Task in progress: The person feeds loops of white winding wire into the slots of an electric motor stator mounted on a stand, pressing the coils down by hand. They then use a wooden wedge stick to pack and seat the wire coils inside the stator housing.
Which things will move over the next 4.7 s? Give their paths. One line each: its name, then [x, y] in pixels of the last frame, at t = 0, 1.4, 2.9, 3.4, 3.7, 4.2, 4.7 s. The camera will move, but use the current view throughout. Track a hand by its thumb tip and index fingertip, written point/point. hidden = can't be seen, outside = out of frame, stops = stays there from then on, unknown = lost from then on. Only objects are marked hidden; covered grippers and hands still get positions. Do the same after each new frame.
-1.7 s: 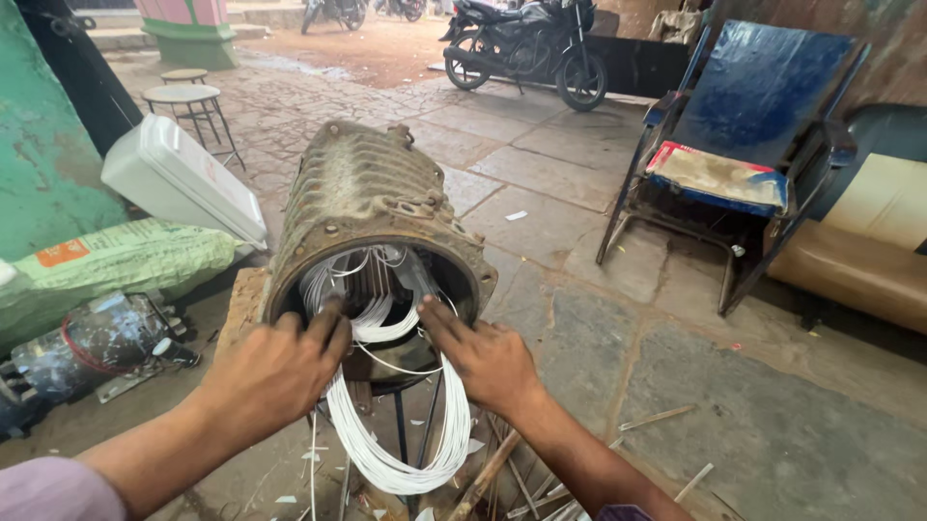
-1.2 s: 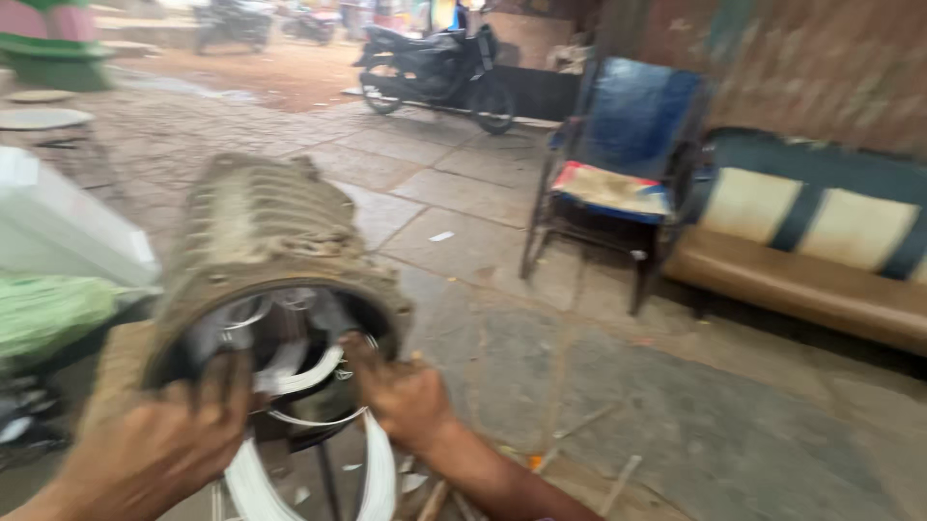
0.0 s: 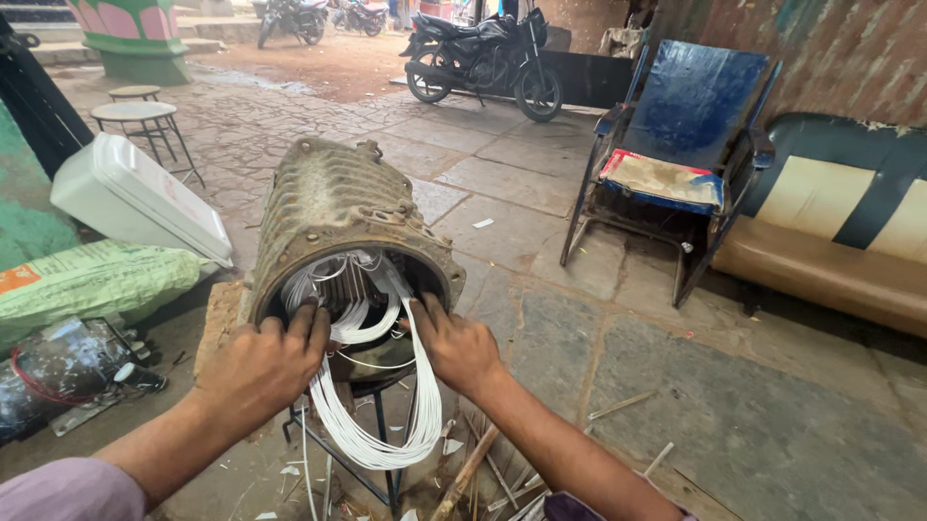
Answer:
white winding wire coil: [377, 405] [364, 412] [391, 413] [396, 405] [396, 405] [391, 392] [393, 402]
left hand: [300, 351]/[317, 307] [286, 360]/[314, 307] [312, 379]/[331, 323] [323, 372]/[337, 322] [325, 379]/[335, 332] [320, 365]/[330, 315] [322, 357]/[325, 311]
right hand: [408, 329]/[416, 301] [410, 330]/[406, 304] [421, 339]/[412, 308] [421, 346]/[417, 303] [414, 348]/[412, 305] [406, 339]/[409, 303] [414, 340]/[416, 301]

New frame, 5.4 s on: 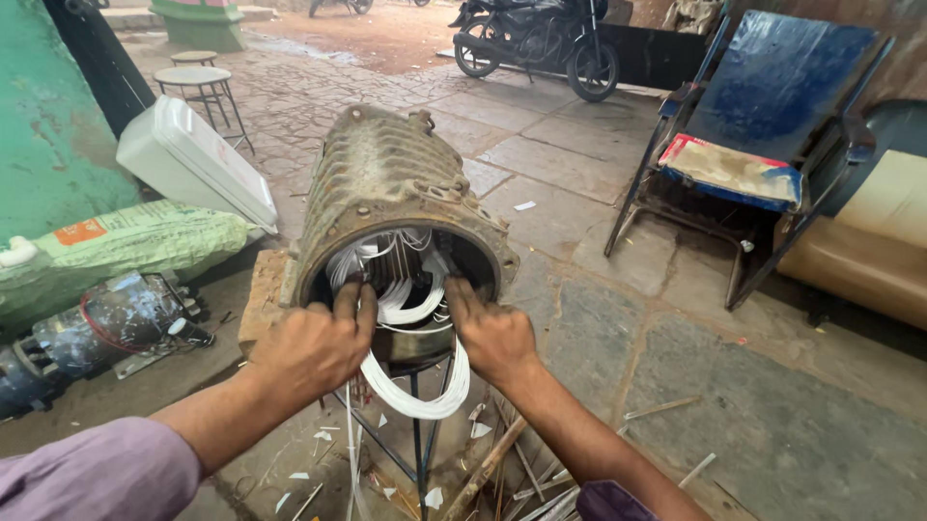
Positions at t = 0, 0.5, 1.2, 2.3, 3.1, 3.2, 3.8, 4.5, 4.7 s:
white winding wire coil: [414, 373] [398, 374] [383, 393] [368, 389] [396, 397] [397, 395] [414, 380] [408, 379] [441, 340]
left hand: [348, 332]/[359, 285] [328, 338]/[346, 296] [286, 360]/[323, 308] [343, 143]/[364, 179] [349, 148]/[370, 187] [348, 146]/[374, 185] [353, 149]/[375, 184] [362, 151]/[387, 192] [369, 149]/[388, 175]
right hand: [465, 315]/[454, 277] [447, 337]/[431, 293] [337, 313]/[339, 307] [318, 296]/[334, 289] [327, 320]/[317, 319] [324, 313]/[320, 333] [329, 338]/[331, 305] [329, 314]/[330, 311] [357, 345]/[360, 298]

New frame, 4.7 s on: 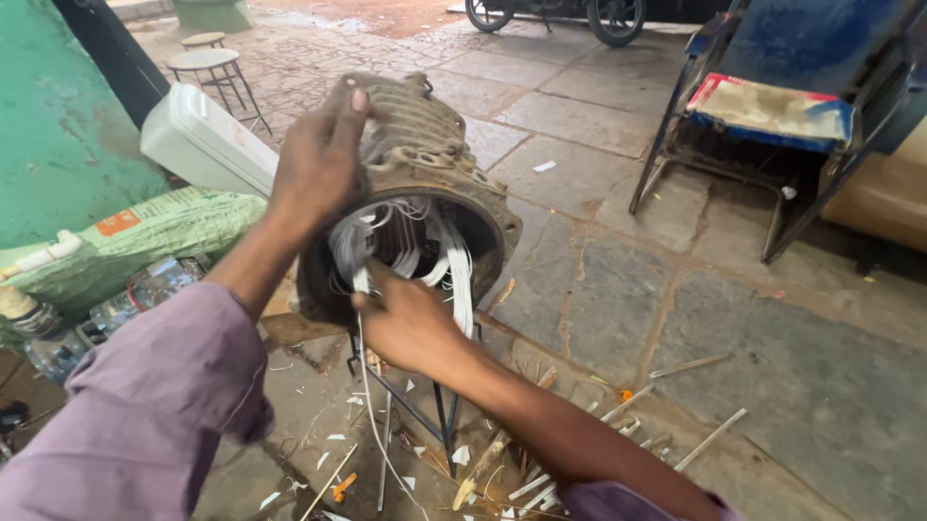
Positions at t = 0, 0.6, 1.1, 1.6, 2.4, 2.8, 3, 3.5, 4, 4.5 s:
white winding wire coil: [452, 297] [443, 328] [455, 331] [456, 320] [456, 319] [445, 328] [443, 329] [432, 321] stops
left hand: [361, 96]/[386, 125] [393, 331]/[394, 283] [399, 326]/[400, 273] [402, 323]/[400, 275] [400, 320]/[401, 275] [396, 326]/[389, 273] [384, 331]/[396, 267] [371, 321]/[366, 285] [364, 308]/[374, 257] [372, 311]/[372, 298]
right hand: [368, 304]/[369, 258] [459, 279]/[473, 247] [489, 284]/[489, 255] [485, 269]/[477, 247] [490, 266]/[483, 246] [488, 295]/[471, 258] [484, 299]/[469, 262] [466, 306]/[464, 260] [465, 288]/[466, 253] [476, 306]/[463, 266]

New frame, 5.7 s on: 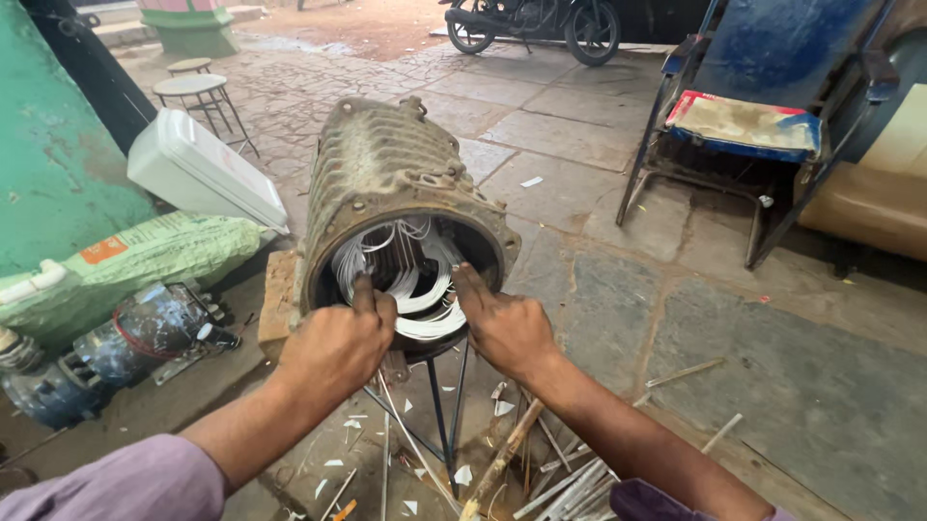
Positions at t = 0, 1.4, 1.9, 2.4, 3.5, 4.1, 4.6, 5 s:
white winding wire coil: [427, 318] [415, 305] [415, 305] [407, 307] [413, 303] [423, 293] [430, 298] [410, 311]
left hand: [370, 325]/[369, 297] [364, 307]/[360, 288] [363, 311]/[361, 289] [354, 323]/[363, 293] [341, 347]/[367, 306] [356, 311]/[373, 295] [361, 303]/[373, 295] [370, 320]/[377, 302]
right hand: [476, 321]/[461, 269] [460, 288]/[459, 280] [462, 294]/[456, 275] [443, 320]/[424, 290] [430, 400]/[404, 387] [390, 366]/[371, 332] [397, 356]/[386, 299] [407, 277]/[420, 271]

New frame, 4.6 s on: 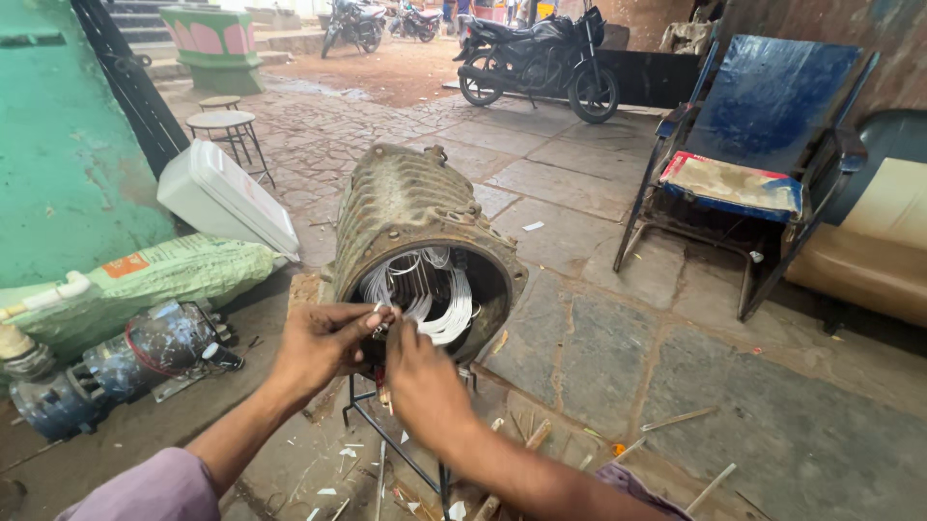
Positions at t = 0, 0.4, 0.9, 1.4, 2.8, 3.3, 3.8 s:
white winding wire coil: [440, 318] [422, 328] [408, 323] [407, 322] [419, 306] [445, 313] [443, 303]
left hand: [376, 318]/[387, 312] [384, 334]/[390, 320] [381, 326]/[385, 324] [381, 320]/[390, 315] [381, 328]/[379, 321] outside outside
right hand: [406, 372]/[399, 316] [423, 295]/[435, 290] [405, 330]/[412, 316] [416, 318]/[414, 303] [382, 305]/[378, 314] [383, 327]/[402, 306] [407, 307]/[410, 290]

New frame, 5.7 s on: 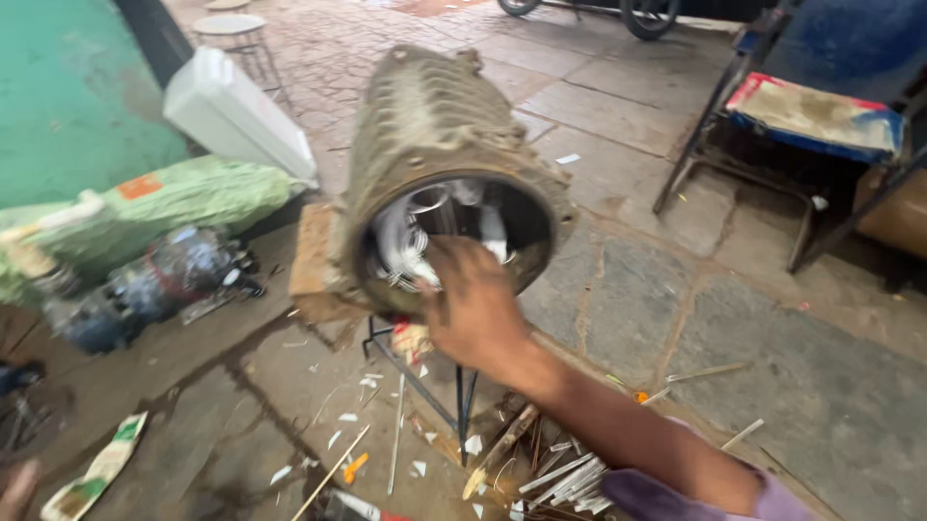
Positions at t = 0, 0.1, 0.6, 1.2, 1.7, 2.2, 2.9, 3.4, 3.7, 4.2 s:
white winding wire coil: [442, 263] [437, 263] [438, 281] [430, 285] [446, 281] stops
long white insulation strip: hidden hidden hidden [316, 44] [243, 383] [333, 457] stops
wooden wedge stick: [500, 450] [500, 450] [500, 450] [500, 450] [500, 450] [500, 450] [525, 420] [535, 409] [506, 412] [508, 405]
left hand: [76, 373]/[72, 364] [138, 306]/[149, 313] [386, 89]/[407, 112] [309, 50]/[303, 51] [228, 403]/[221, 418] [277, 520]/outside [372, 340]/[304, 275] [417, 268]/[392, 250] [403, 294]/[401, 272] [410, 301]/[400, 292]
right hand: [422, 287]/[433, 249] [409, 287]/[425, 255] [395, 313]/[408, 284] [401, 316]/[402, 294] [466, 346]/[470, 309] [582, 428]/[581, 423] [511, 401]/[534, 408] [519, 395]/[531, 411] [526, 387]/[533, 402] [481, 395]/[507, 404]

